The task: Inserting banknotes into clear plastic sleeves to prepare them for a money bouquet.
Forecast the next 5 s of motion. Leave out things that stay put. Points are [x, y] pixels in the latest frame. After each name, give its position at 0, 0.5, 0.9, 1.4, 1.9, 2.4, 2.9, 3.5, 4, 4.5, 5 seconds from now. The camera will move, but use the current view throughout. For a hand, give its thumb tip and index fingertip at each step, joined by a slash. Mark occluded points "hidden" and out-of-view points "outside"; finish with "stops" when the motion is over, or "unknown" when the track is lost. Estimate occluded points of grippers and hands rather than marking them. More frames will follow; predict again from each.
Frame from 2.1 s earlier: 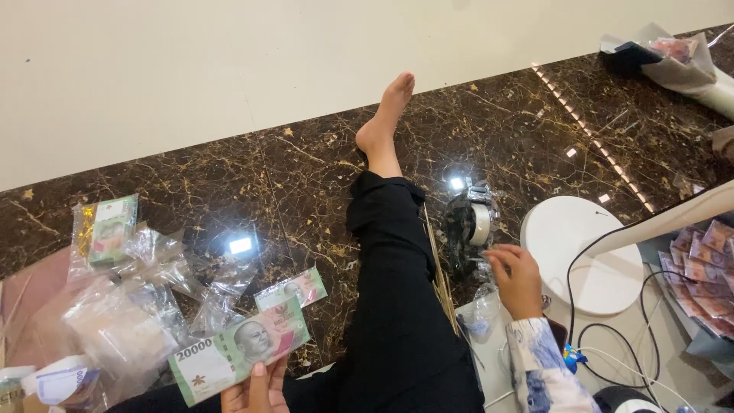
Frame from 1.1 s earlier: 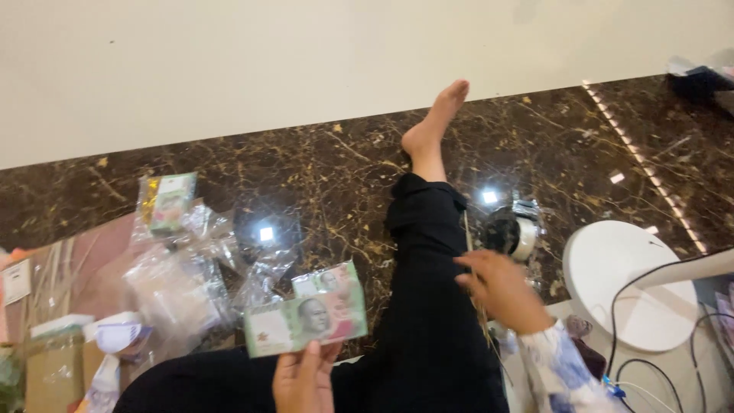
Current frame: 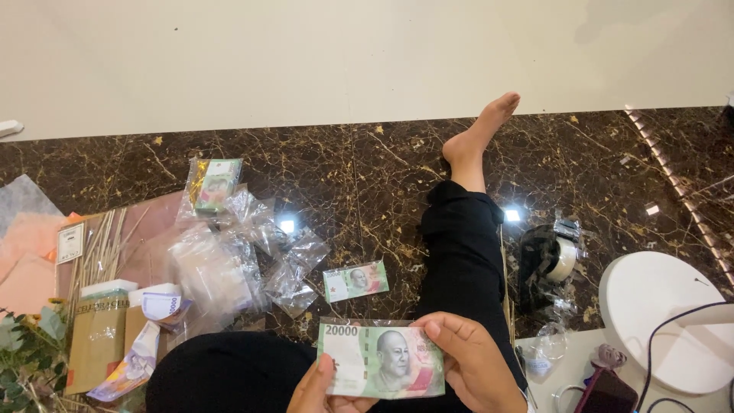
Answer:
green 20000 banknote in clear sleeve: [381, 360] [380, 365] [375, 356] [370, 358] [370, 354] [369, 344] [374, 358] [363, 349] [369, 313] [367, 318] [357, 345]
left hand: [323, 364]/[350, 341] [334, 375]/[353, 354] [344, 374]/[357, 350] [355, 367]/[366, 338] [359, 365]/[364, 336] [358, 368]/[361, 339] [347, 368]/[351, 330] [334, 349]/[304, 308] [370, 343]/[365, 333] [365, 344]/[361, 329] [350, 340]/[344, 318]
right hand: [431, 327]/[413, 331] [401, 352]/[400, 336] [377, 349]/[378, 336] [379, 347]/[377, 337] [382, 337]/[379, 333] [380, 329]/[378, 321] [394, 334]/[380, 329] [392, 339]/[385, 338] [378, 351]/[372, 339] [372, 354]/[367, 338] [369, 360]/[362, 346]

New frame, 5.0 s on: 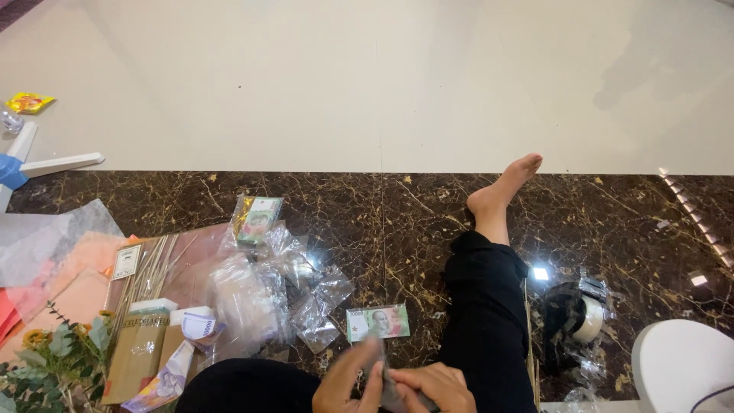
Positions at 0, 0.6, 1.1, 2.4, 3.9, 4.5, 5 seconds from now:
green 20000 banknote in clear sleeve: [387, 379] [396, 391] [411, 333] [386, 324] [386, 326] [381, 333] [380, 336]
left hand: [381, 372]/[376, 349] [395, 391]/[397, 383] [380, 358]/[390, 337] [397, 374]/[401, 369] [386, 382]/[383, 366] [381, 367]/[382, 361] [384, 365]/[393, 364]
right hand: [397, 396]/[391, 381] [412, 382]/[408, 375] [414, 366]/[428, 347] [406, 376]/[411, 364] [400, 377]/[402, 368] [393, 382]/[392, 378] [393, 379]/[390, 381]

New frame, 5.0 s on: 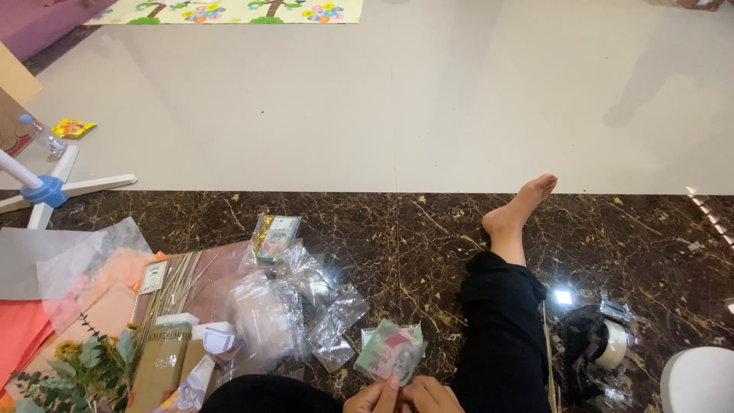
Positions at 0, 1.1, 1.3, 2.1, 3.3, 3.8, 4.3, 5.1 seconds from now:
green 20000 banknote in clear sleeve: [391, 354] [393, 353] [393, 354] [390, 354] [398, 351] [389, 330] [390, 334] [385, 347]
left hand: [395, 385]/[404, 383] [396, 385]/[404, 382] [396, 386]/[404, 384] [395, 385]/[408, 388] [402, 386]/[407, 379] [385, 352]/[395, 351] [395, 363]/[401, 364] [395, 367]/[397, 362]
right hand: [404, 398]/[401, 401] [405, 400]/[401, 389] [402, 398]/[401, 391] [405, 398]/[400, 391] [415, 387]/[416, 382] [418, 371]/[421, 355] [412, 372]/[416, 359] [404, 373]/[406, 377]

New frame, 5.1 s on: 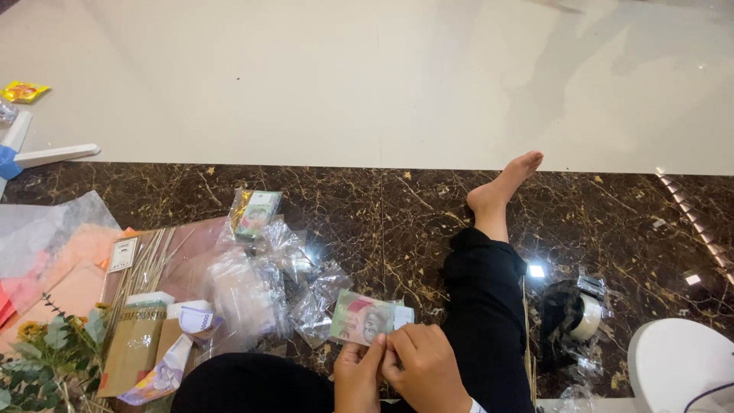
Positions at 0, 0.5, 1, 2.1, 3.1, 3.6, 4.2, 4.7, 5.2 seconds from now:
green 20000 banknote in clear sleeve: [370, 320] [359, 311] [365, 310] [361, 320] [353, 309] [366, 314] [365, 317] [366, 322] [387, 311]
left hand: [379, 339]/[381, 335] [362, 326]/[368, 320] [371, 328]/[374, 325] [373, 333]/[372, 328] [355, 319]/[358, 309] [378, 328]/[374, 325] [380, 335]/[383, 331] [375, 337]/[378, 326] [387, 349]/[385, 335]
right hand: [389, 344]/[392, 347] [400, 345]/[402, 329] [389, 343]/[392, 333] [380, 342]/[385, 346] [396, 346]/[400, 324] [390, 344]/[393, 334] [390, 347]/[392, 345] [392, 352]/[394, 353] [410, 345]/[409, 342]

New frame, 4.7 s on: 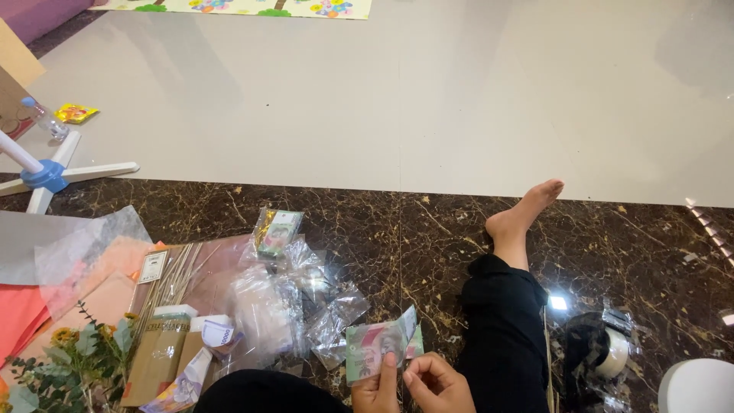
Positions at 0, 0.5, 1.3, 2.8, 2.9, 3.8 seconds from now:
green 20000 banknote in clear sleeve: [382, 346] [403, 336] [412, 327] [397, 339] [395, 350] [380, 345]
left hand: [391, 362]/[394, 352] [402, 376]/[400, 362] [418, 376]/[420, 352] [400, 376]/[401, 363] [398, 388]/[400, 373] [383, 379]/[382, 360]
right hand: [407, 380]/[409, 381] [426, 374]/[425, 371] [449, 360]/[437, 371] [580, 338]/[609, 323] [524, 219]/[571, 196] [512, 186]/[566, 190]

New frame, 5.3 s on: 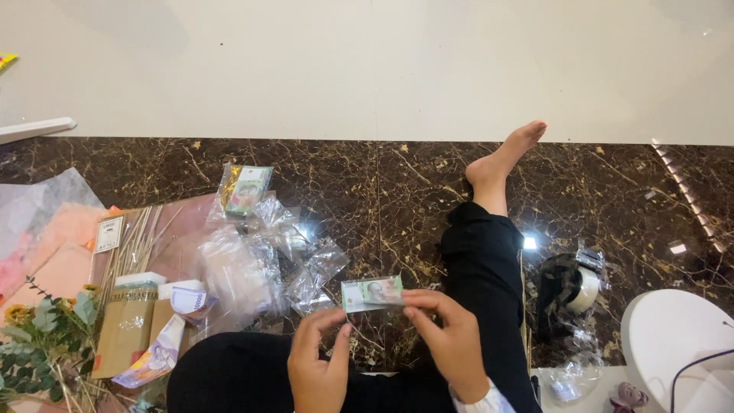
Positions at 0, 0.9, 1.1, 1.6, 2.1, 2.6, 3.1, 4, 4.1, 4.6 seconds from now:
green 20000 banknote in clear sleeve: [369, 301] [398, 289] [402, 292] [386, 284] [383, 288] [371, 286] [370, 321] [370, 292] stops
left hand: [353, 334]/[348, 315] [373, 344]/[372, 319] [378, 335]/[378, 323] [370, 335]/[372, 319] [360, 332]/[364, 318] [351, 331]/[355, 317] [366, 338]/[353, 313] [346, 300]/[347, 293] [359, 316]/[363, 301] [358, 316]/[361, 301]
right hand: [405, 316]/[403, 304] [395, 340]/[407, 298] [395, 337]/[401, 305] [388, 337]/[391, 308] [392, 336]/[387, 322] [410, 327]/[398, 314] [392, 345]/[383, 332] [399, 287]/[400, 283] [399, 289]/[400, 285] [380, 301]/[375, 297]

